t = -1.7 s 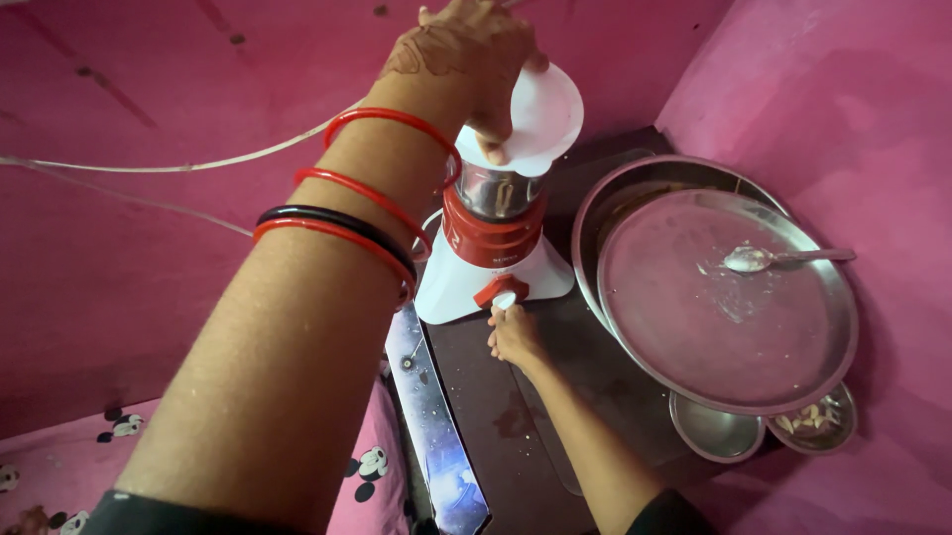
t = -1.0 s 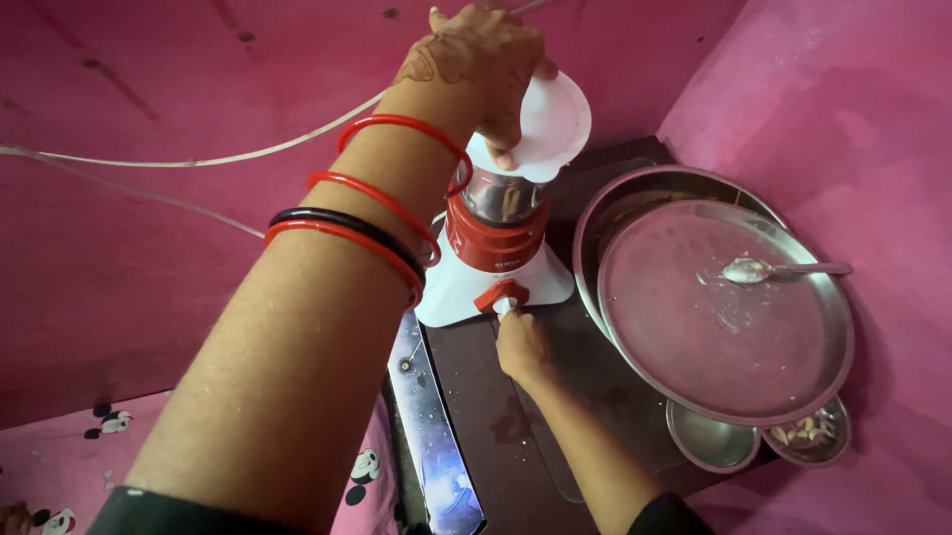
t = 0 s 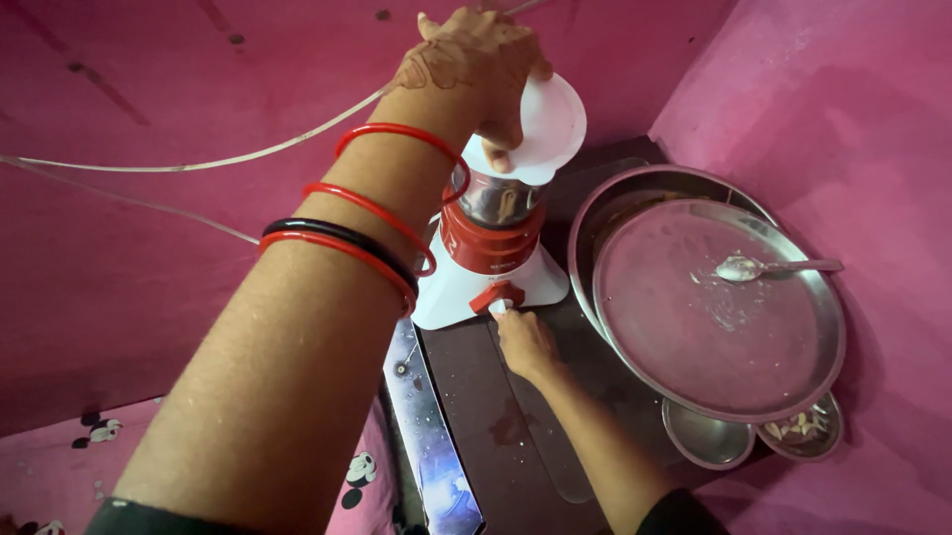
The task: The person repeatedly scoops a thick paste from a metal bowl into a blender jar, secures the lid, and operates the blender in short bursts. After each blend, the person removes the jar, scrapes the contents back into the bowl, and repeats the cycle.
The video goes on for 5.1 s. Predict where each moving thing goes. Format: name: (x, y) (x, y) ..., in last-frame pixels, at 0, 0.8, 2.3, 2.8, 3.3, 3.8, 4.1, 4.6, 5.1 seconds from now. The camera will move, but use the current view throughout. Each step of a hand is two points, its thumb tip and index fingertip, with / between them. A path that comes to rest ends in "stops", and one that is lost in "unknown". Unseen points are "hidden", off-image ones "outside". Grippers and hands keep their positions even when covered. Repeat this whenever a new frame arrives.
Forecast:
left hand: (496, 160)/(546, 70) (489, 166)/(546, 80) (493, 162)/(538, 77) (501, 156)/(533, 74) stops
right hand: (499, 319)/(505, 328) (496, 308)/(490, 334) (489, 315)/(490, 327) (491, 311)/(488, 328) (488, 309)/(488, 328) (482, 312)/(487, 328) (486, 312)/(488, 318) (495, 312)/(497, 324) (495, 313)/(498, 311)

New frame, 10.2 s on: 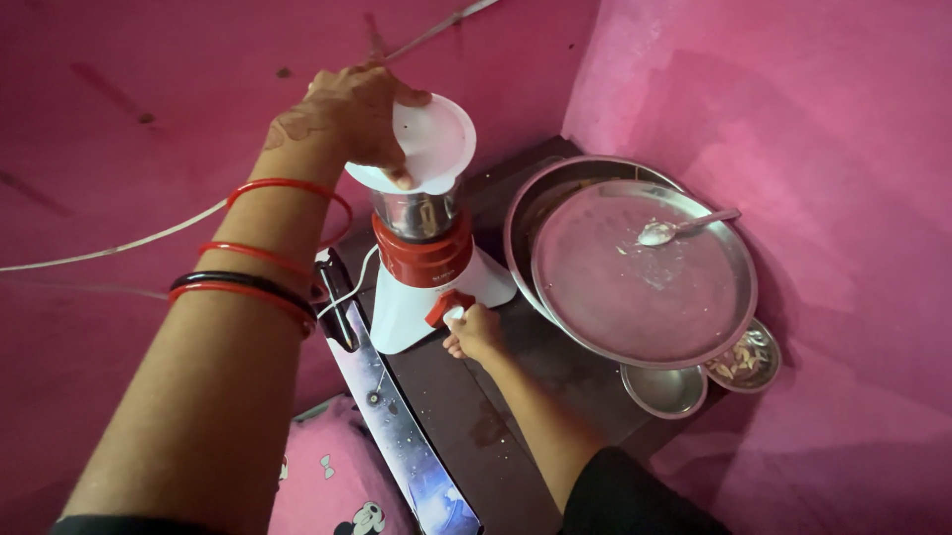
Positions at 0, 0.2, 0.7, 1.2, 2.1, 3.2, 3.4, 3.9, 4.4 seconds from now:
steel blender jar with white lid: (416, 169) (416, 169) (416, 169) (416, 169) (416, 169) (408, 167) (390, 176) (432, 359) (470, 368)
white blender speed knob: (454, 314) (455, 315) (456, 316) (376, 343) stops
left hand: (404, 192)/(426, 100) (406, 192)/(426, 99) (403, 194)/(424, 105) (419, 183)/(395, 93) (417, 144)/(390, 50) (439, 225)/(319, 143) (448, 220)/(342, 140) (477, 417)/(400, 330) (501, 423)/(446, 345)
right hand: (450, 317)/(452, 327) (454, 319)/(453, 327) (459, 320)/(463, 317) (404, 177)/(416, 181) outside (477, 124)/(468, 152) (470, 138)/(456, 164) (480, 363)/(489, 314) (519, 404)/(491, 348)

